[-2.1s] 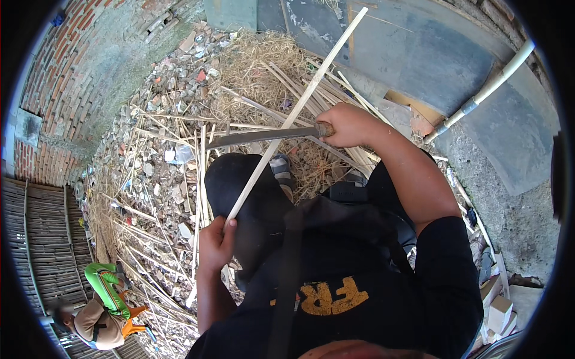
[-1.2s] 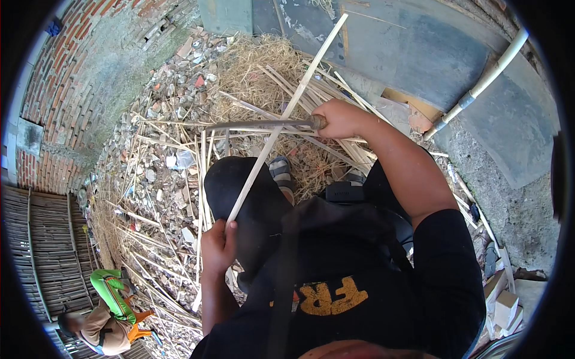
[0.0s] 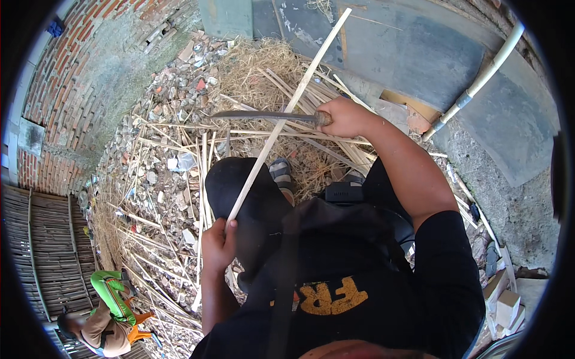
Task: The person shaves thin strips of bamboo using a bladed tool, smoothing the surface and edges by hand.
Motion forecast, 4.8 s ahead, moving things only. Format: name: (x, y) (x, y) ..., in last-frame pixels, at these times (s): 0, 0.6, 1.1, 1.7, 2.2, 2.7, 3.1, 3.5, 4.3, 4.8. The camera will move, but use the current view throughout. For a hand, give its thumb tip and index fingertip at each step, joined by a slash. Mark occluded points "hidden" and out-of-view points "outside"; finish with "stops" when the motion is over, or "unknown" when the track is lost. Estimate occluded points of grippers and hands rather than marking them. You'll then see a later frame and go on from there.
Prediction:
long pale bamboo strip: (265, 152) (265, 154) (265, 153) (263, 154) (263, 154) (265, 152) (266, 155) (267, 162) (274, 159) (273, 164)
machete with wooden handle: (279, 115) (275, 123) (277, 119) (277, 120) (277, 120) (277, 125) (275, 133) (300, 95) (278, 128) (301, 91)
right hand: (323, 131)/(320, 121) (319, 133)/(320, 122) (319, 133)/(321, 123) (319, 133)/(322, 123) (319, 134)/(320, 124) (325, 133)/(325, 126) (319, 141)/(321, 131) (334, 119)/(337, 109) (327, 137)/(325, 127) (339, 117)/(342, 105)

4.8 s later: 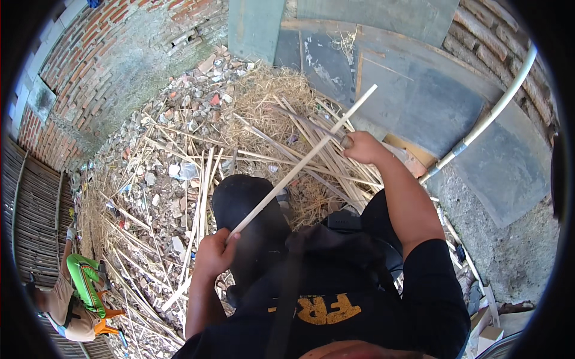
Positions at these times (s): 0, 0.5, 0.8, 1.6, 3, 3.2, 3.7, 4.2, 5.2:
machete with wooden handle: (314, 125) (292, 152) (311, 131) (296, 147) (318, 127) (309, 127) (302, 133) (316, 133) (293, 163)
right hand: (344, 153)/(348, 143) (335, 168)/(331, 159) (343, 155)/(341, 143) (335, 165)/(333, 156) (339, 157)/(343, 151) (342, 155)/(343, 147) (338, 158)/(337, 150) (342, 158)/(342, 151) (338, 174)/(340, 165)

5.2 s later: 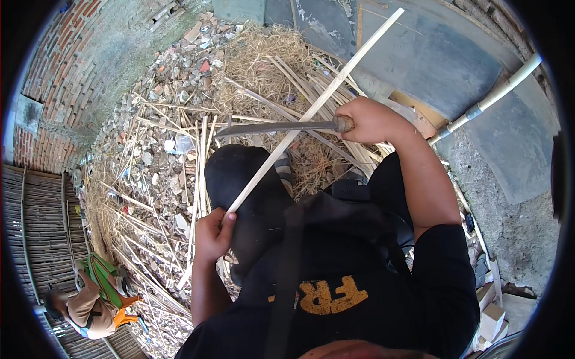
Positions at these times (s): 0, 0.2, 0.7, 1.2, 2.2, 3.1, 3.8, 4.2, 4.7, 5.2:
long pale bamboo strip: (281, 148) (274, 146) (275, 142) (275, 141) (274, 143) (270, 143) (269, 144) (273, 146) (273, 148) (275, 143)
machete with wooden handle: (291, 126) (318, 80) (290, 124) (301, 100) (297, 101) (286, 115) (321, 91) (294, 111) (324, 77) (302, 95)
right hand: (343, 137)/(344, 126) (357, 109)/(359, 101) (340, 137)/(342, 127) (344, 125)/(346, 113) (344, 124)/(342, 112) (339, 134)/(340, 121) (345, 117)/(348, 109) (341, 129)/(343, 120) (354, 108)/(355, 96) (345, 120)/(346, 109)

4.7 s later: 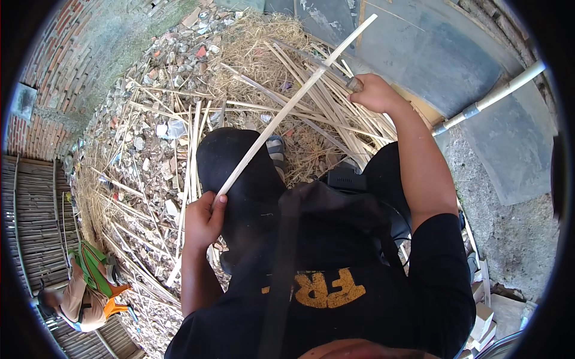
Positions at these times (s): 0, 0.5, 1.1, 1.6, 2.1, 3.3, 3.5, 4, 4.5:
machete with wooden handle: (322, 65) (299, 81) (296, 83) (296, 84) (296, 85) (298, 80) (287, 95) (281, 107) (282, 101)
right hand: (351, 97)/(353, 85) (341, 108)/(342, 97) (337, 112)/(341, 99) (339, 112)/(338, 100) (339, 113)/(338, 99) (340, 110)/(341, 101) (336, 115)/(337, 104) (333, 118)/(333, 110) (329, 116)/(333, 106)

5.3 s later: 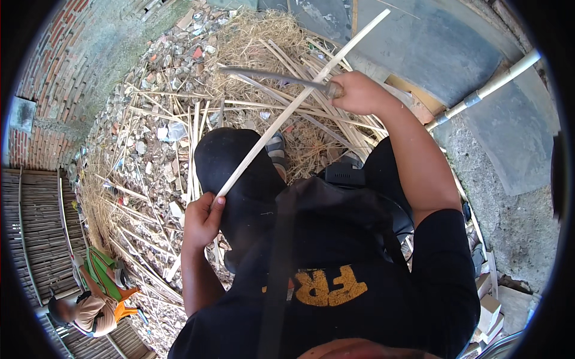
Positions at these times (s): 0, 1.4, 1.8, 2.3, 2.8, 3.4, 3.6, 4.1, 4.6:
long pale bamboo strip: (271, 131) (271, 124) (264, 125) (262, 125) (260, 124) (259, 122) (251, 108) (265, 112) (243, 117)
machete with wooden handle: (288, 79) (272, 114) (303, 59) (298, 55) (295, 57) (290, 53) (282, 63) (281, 76) (284, 81)
left hand: (222, 198)/(213, 213) (222, 196)/(214, 212) (221, 194)/(214, 211) (221, 196)/(213, 213) (220, 197)/(214, 215) (225, 199)/(216, 213) (221, 194)/(217, 208) (221, 198)/(214, 209) (214, 207)/(211, 218)
right hand: (332, 104)/(335, 94) (323, 120)/(328, 110) (336, 93)/(337, 77) (331, 90)/(337, 74) (330, 91)/(336, 72) (329, 88)/(334, 76) (329, 91)/(335, 81) (341, 94)/(341, 81) (337, 97)/(338, 82)

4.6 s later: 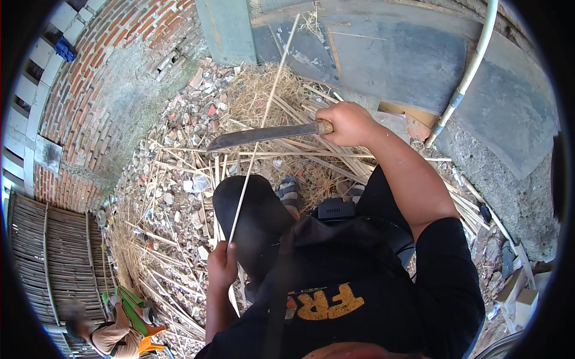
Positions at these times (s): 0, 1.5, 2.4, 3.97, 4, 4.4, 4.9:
long pale bamboo strip: (251, 166) (269, 180) (272, 180) (268, 174) stops
machete with wooden handle: (277, 132) (283, 132) (287, 115) (298, 99) (297, 100) (299, 122) (281, 153)
left hand: (232, 243)/(231, 252) (246, 250)/(242, 261) stops
right hand: (323, 136)/(322, 123) (324, 143)/(325, 137) (323, 137)/(321, 127) (327, 127)/(329, 120) (329, 122)/(331, 115) (324, 142)/(324, 132) (322, 150)/(326, 140)

